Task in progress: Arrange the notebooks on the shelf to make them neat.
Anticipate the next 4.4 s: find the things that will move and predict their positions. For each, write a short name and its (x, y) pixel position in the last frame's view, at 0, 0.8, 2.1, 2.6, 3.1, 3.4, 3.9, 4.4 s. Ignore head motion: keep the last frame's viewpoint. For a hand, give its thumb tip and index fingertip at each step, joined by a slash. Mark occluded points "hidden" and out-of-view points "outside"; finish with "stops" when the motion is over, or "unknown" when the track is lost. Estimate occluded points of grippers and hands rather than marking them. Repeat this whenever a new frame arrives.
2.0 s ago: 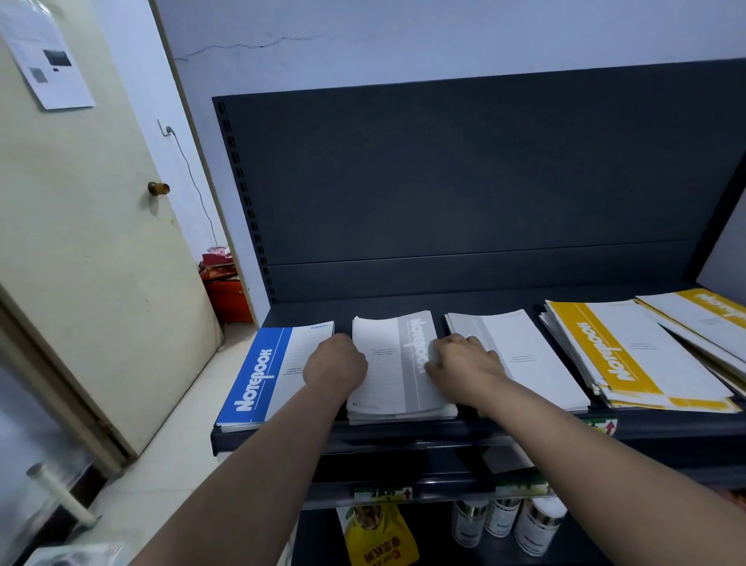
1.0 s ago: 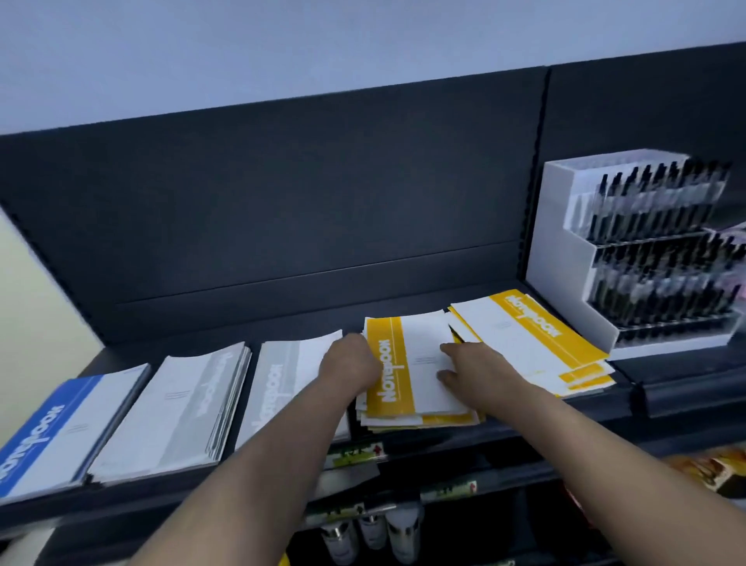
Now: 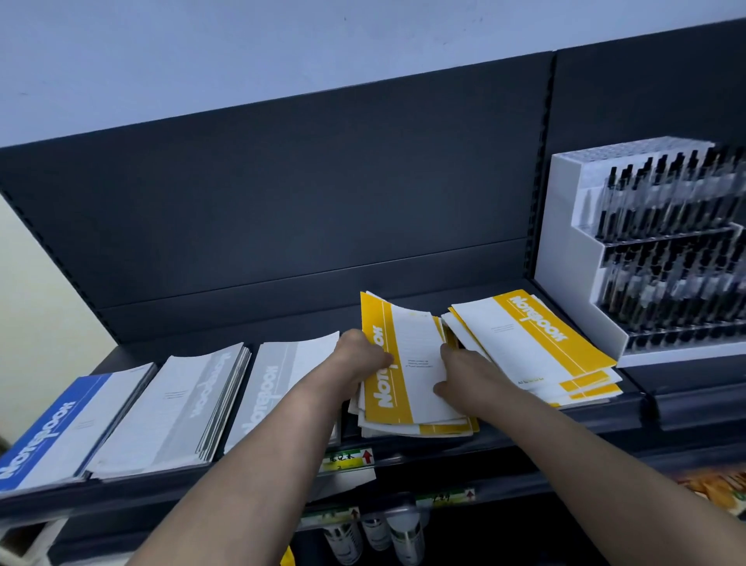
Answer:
yellow and white notebook bundle: (410, 362) (407, 331) (551, 355) (558, 361) stops
yellow and white notebook stack: (420, 429) (420, 429) (420, 429) (420, 429) (413, 378) (410, 378) (411, 371) (389, 334)
left hand: (391, 353)/(376, 347) (393, 345)/(376, 318) (531, 344)/(501, 341) (538, 353)/(491, 334) (367, 351)/(365, 354) (379, 360)/(373, 356) (399, 356)/(381, 349) (367, 315)/(358, 305)
right hand: (435, 379)/(443, 363) (434, 336)/(450, 287) (572, 343)/(573, 335) (592, 343)/(572, 326) (460, 356)/(448, 351) (455, 379)/(448, 373) (455, 386)/(451, 380) (428, 346)/(446, 299)

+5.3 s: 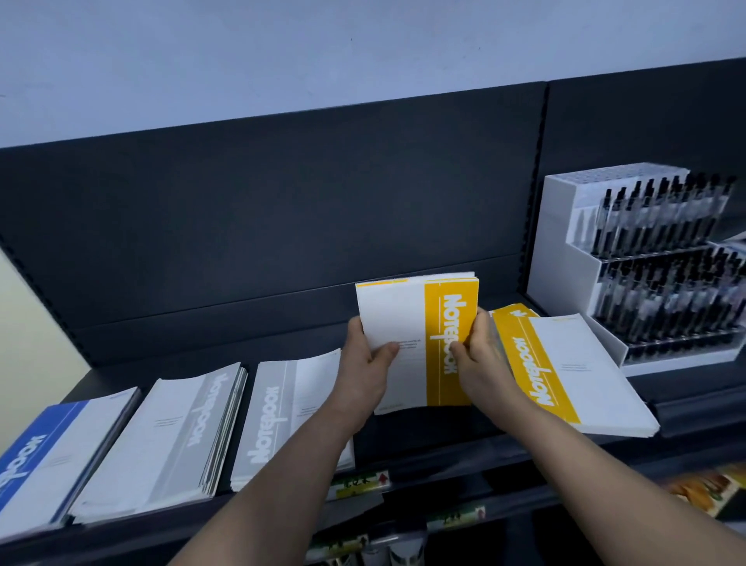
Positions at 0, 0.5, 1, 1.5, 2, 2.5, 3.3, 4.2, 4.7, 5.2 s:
yellow and white notebook bundle: (569, 372) (569, 372) (569, 372) (569, 372) (559, 369) (568, 371) (419, 357) (418, 390) (417, 391) (425, 379)
yellow and white notebook stack: (420, 342) (409, 356) (418, 388) (420, 398) (412, 378) (412, 378) (412, 378) hidden hidden hidden
thick yellow and white notebook stack: (509, 314) (509, 314) (509, 314) (509, 314) (509, 314) (509, 314) (509, 314) (509, 314) (509, 314) (533, 361)
left hand: (394, 340)/(383, 317) (384, 348)/(356, 305) (392, 381)/(367, 358) (392, 383)/(378, 357) (499, 346)/(498, 356) (534, 342)/(529, 343) (384, 350)/(377, 353) (385, 373)/(369, 373) (381, 376)/(374, 375) (477, 353)/(478, 354)
right hand: (456, 338)/(457, 314) (436, 332)/(434, 303) (436, 371)/(449, 325) (437, 368)/(429, 351) (593, 372)/(596, 353) (594, 381)/(595, 377) (451, 350)/(443, 329) (450, 381)/(452, 366) (445, 384)/(449, 393) (555, 361)/(547, 342)

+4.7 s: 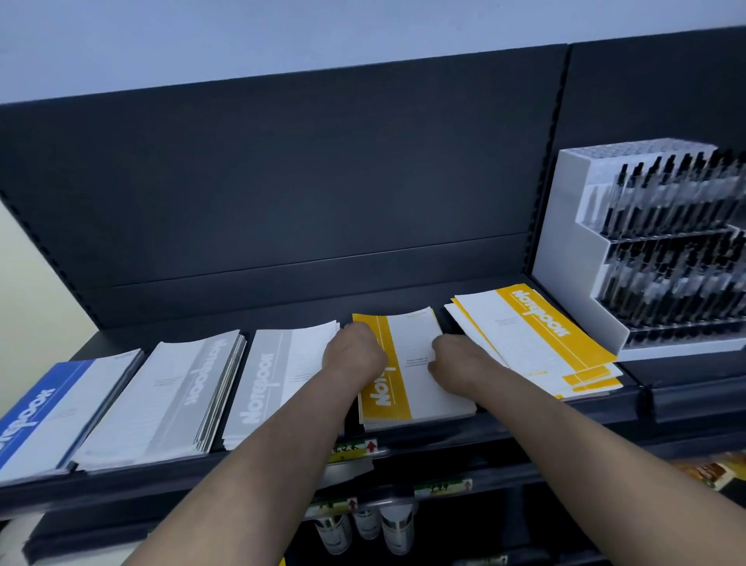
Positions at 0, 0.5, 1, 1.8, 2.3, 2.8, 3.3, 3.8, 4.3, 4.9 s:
thick yellow and white notebook stack: (532, 341) (524, 340) (534, 342) (528, 337) (532, 273) (545, 301) (545, 300) (544, 302) (524, 299) (522, 346)
left hand: (376, 349)/(369, 348) (473, 330)/(474, 330) (501, 327)/(492, 322) (505, 325)/(494, 320) (495, 287)/(469, 237) (528, 309)/(480, 245) (526, 304)/(480, 236) (512, 305)/(480, 248) (495, 288)/(458, 252) (492, 325)/(469, 313)
right hand: (439, 359)/(442, 368) (552, 341)/(546, 323) (555, 351)/(573, 323) (555, 355)/(575, 304) (556, 298)/(624, 228) (555, 322)/(611, 249) (561, 305)/(627, 233) (580, 317)/(617, 265) (562, 282)/(573, 234) (549, 323)/(558, 299)

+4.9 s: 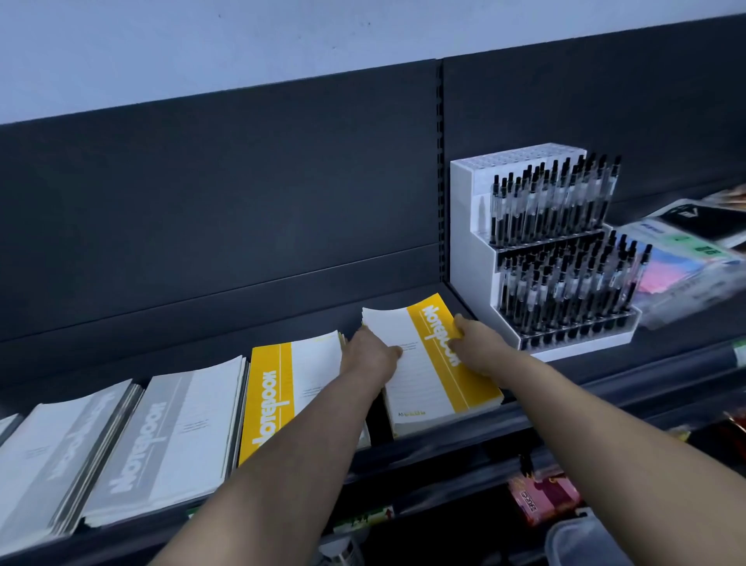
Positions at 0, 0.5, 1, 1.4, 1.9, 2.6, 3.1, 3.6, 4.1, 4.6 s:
yellow and white notebook bundle: (295, 393) (295, 393) (295, 393) (295, 393) (291, 406) (302, 401) (309, 395) (319, 389) stops
grey and white notebook stack: (175, 435) (175, 435) (175, 435) (175, 435) (175, 435) (175, 435) (175, 435) (186, 431) (202, 425) (206, 424)
left hand: (397, 345)/(377, 333) (390, 352)/(379, 348) (403, 356)/(388, 343) (397, 358)/(388, 342) (258, 396)/(257, 389) (270, 397)/(272, 396) (270, 396)/(272, 390) (119, 426)/(130, 408) (127, 434)/(146, 414) (133, 439)/(144, 412)
right hand: (451, 336)/(463, 309) (454, 344)/(461, 336) (442, 350)/(451, 325) (443, 342)/(450, 317) (335, 386)/(340, 374) (324, 405)/(347, 382) (315, 398)/(333, 376) (229, 406)/(226, 412) (202, 408)/(219, 392) (196, 418)/(227, 394)

